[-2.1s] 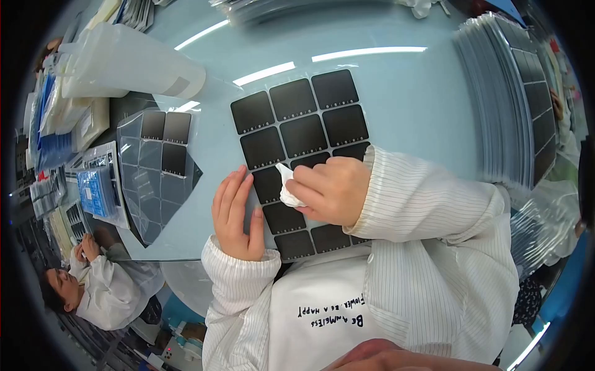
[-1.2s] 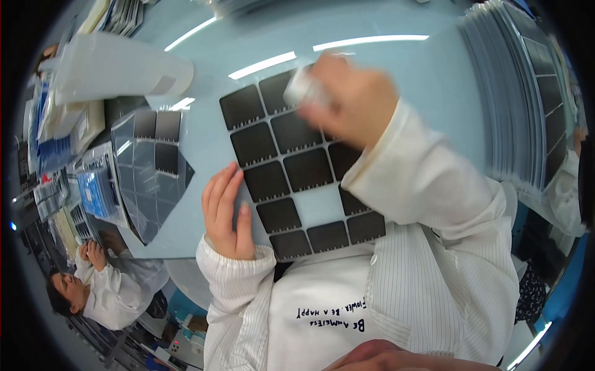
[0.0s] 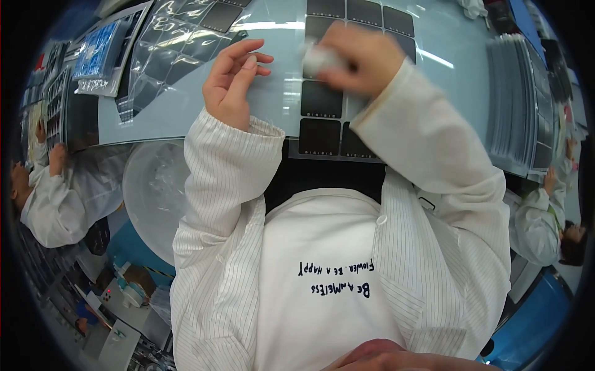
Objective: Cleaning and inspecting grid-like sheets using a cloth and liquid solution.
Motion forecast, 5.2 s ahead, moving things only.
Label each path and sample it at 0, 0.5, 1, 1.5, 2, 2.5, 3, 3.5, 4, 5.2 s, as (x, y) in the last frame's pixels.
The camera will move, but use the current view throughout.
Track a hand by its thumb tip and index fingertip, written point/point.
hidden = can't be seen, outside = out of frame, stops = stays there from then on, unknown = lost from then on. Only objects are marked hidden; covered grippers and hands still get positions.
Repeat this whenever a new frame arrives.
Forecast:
crumpled white cloth: (321, 60) outside (314, 42) outside (316, 34) (417, 78) (475, 97) (458, 97) (384, 102) (490, 70)
grid sheet of black panels: (361, 74) (361, 74) (361, 74) (361, 74) (361, 74) (361, 74) (370, 69) (378, 44) stops
left hand: (252, 60)/(260, 43) (264, 58)/(274, 45) (268, 64)/(280, 56) (273, 63)/(284, 57) (272, 68)/(280, 56) (277, 54)/(276, 41) (306, 54)/(295, 32) (320, 23)/(303, 2) (271, 64)/(264, 40) (156, 10)/(149, 6)
right hand: (326, 74)/(321, 50) (333, 12)/(343, 0) (313, 53)/(315, 32) (316, 10)/outside (321, 35)/(328, 16) (411, 88)/(417, 72) (463, 96)/(472, 90) (445, 100)/(456, 88) (376, 117)/(382, 97) (429, 79)/(470, 41)

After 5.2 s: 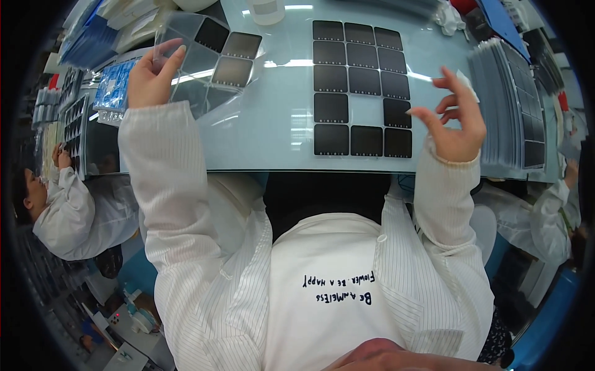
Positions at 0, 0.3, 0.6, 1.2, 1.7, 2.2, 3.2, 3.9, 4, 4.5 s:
clear film with a few black panels: (192, 74) (250, 137) (267, 154) (287, 174) (230, 147) (181, 69) (195, 64) stops
small black panel: (212, 34) (307, 73) (325, 108) (336, 165) (399, 166) (362, 108) stops
left hand: (183, 52)/(174, 46) (240, 80)/(253, 56) (267, 98)/(290, 69) (272, 168)/(329, 140) (221, 118)/(254, 85) (177, 56)/(127, 51) (242, 87)/(241, 63) (297, 129)/(309, 90) stops
right hand: (410, 110)/(443, 70) (332, 139)/(359, 68) (308, 151)/(339, 81) (329, 200)/(317, 147) (386, 203)/(379, 143) (366, 126)/(370, 102) (374, 129)/(379, 112) (411, 147)/(414, 123) (411, 145)/(414, 121) (459, 109)/(470, 95)

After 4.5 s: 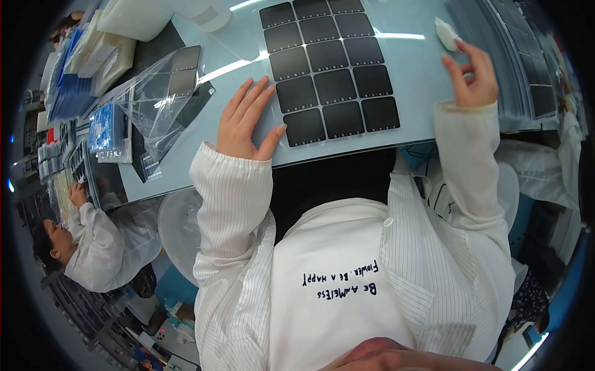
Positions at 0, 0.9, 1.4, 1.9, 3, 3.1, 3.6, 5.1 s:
crumpled white cloth: (447, 34) (427, 27) (334, 105) (388, 50) (433, 40) stops
grid sheet of black panels: (327, 56) (327, 56) (327, 56) (327, 56) (320, 55) (320, 54) (466, 18) outside
small black panel: (335, 86) (335, 86) (335, 86) (335, 86) (330, 85) (330, 86) (489, 56) hidden
right hand: (445, 60)/(454, 42) (435, 25)/(441, 20) (344, 109)/(349, 88) (387, 62)/(396, 51) (379, 132)/(377, 102) (377, 132)/(375, 102) (544, 91)/(553, 74) outside

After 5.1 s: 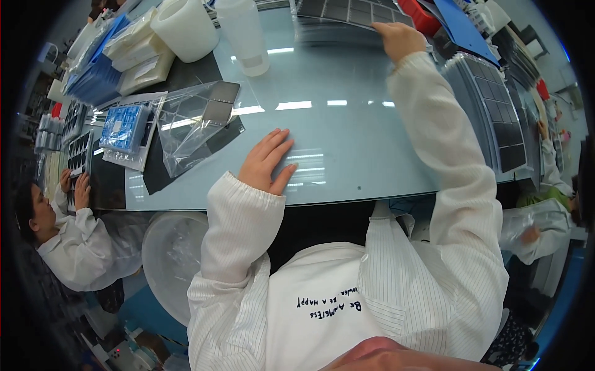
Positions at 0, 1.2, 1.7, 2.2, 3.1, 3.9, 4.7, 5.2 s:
grid sheet of black panels: (498, 111) (337, 175) (352, 195) (356, 199) (332, 204) (346, 193) (372, 200) (401, 168)
left hand: (290, 167)/(290, 143) (271, 137)/(276, 130) (291, 168)/(282, 139) (295, 175)/(274, 131) (266, 168)/(245, 132) (287, 199)/(289, 202) (313, 207)/(311, 211) (313, 215)/(316, 210)
right hand: (385, 33)/(376, 22) (403, 150)/(403, 137) (421, 160)/(414, 163) (429, 161)/(424, 165) (422, 166)/(415, 165) (448, 142)/(449, 125) (461, 147)/(457, 128) (483, 119)/(476, 99)

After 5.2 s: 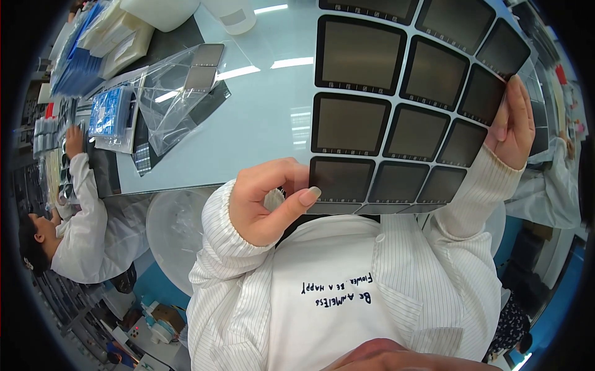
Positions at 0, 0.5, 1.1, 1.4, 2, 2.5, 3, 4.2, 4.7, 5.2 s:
grid sheet of black panels: (416, 133) (403, 125) (365, 116) (349, 108) (365, 52) (394, 59) (423, 63) (390, 51) (352, 33) (349, 43)
small black panel: hidden (414, 213) (395, 214) (392, 211) (409, 195) (422, 190) (437, 189) (438, 182) (408, 165) (402, 165)
left hand: (310, 195)/(313, 189) (288, 189)/(291, 184) (250, 177)/(254, 180) (232, 175)/(240, 163) (230, 172)/(241, 170) (255, 175)/(261, 180) (284, 177)/(286, 183) (224, 151)/(236, 163) unknown
right hand: (517, 92)/(509, 67) (517, 85)/(509, 59) (503, 73)/(493, 40) (503, 60)/(484, 30) (514, 13)/outside (525, 18)/(510, 4) (533, 29)/(525, 30) unknown

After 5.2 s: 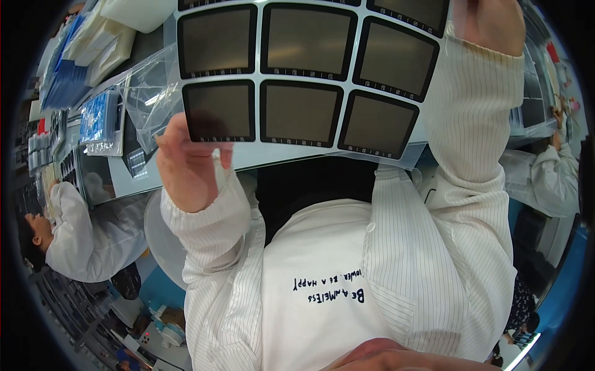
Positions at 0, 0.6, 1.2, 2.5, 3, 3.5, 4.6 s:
grid sheet of black panels: (310, 11) (289, 8) (214, 64) outside outside outside (372, 48)
small black panel: (378, 124) (360, 119) (365, 118) (363, 98) (354, 128) (276, 181) hidden
left hand: (180, 133)/(208, 124) (309, 139)/(316, 137) (325, 160)/(319, 126) (327, 102)/(329, 114) (341, 105)/(340, 85) (279, 186)/(289, 167) (251, 132)/(247, 95)

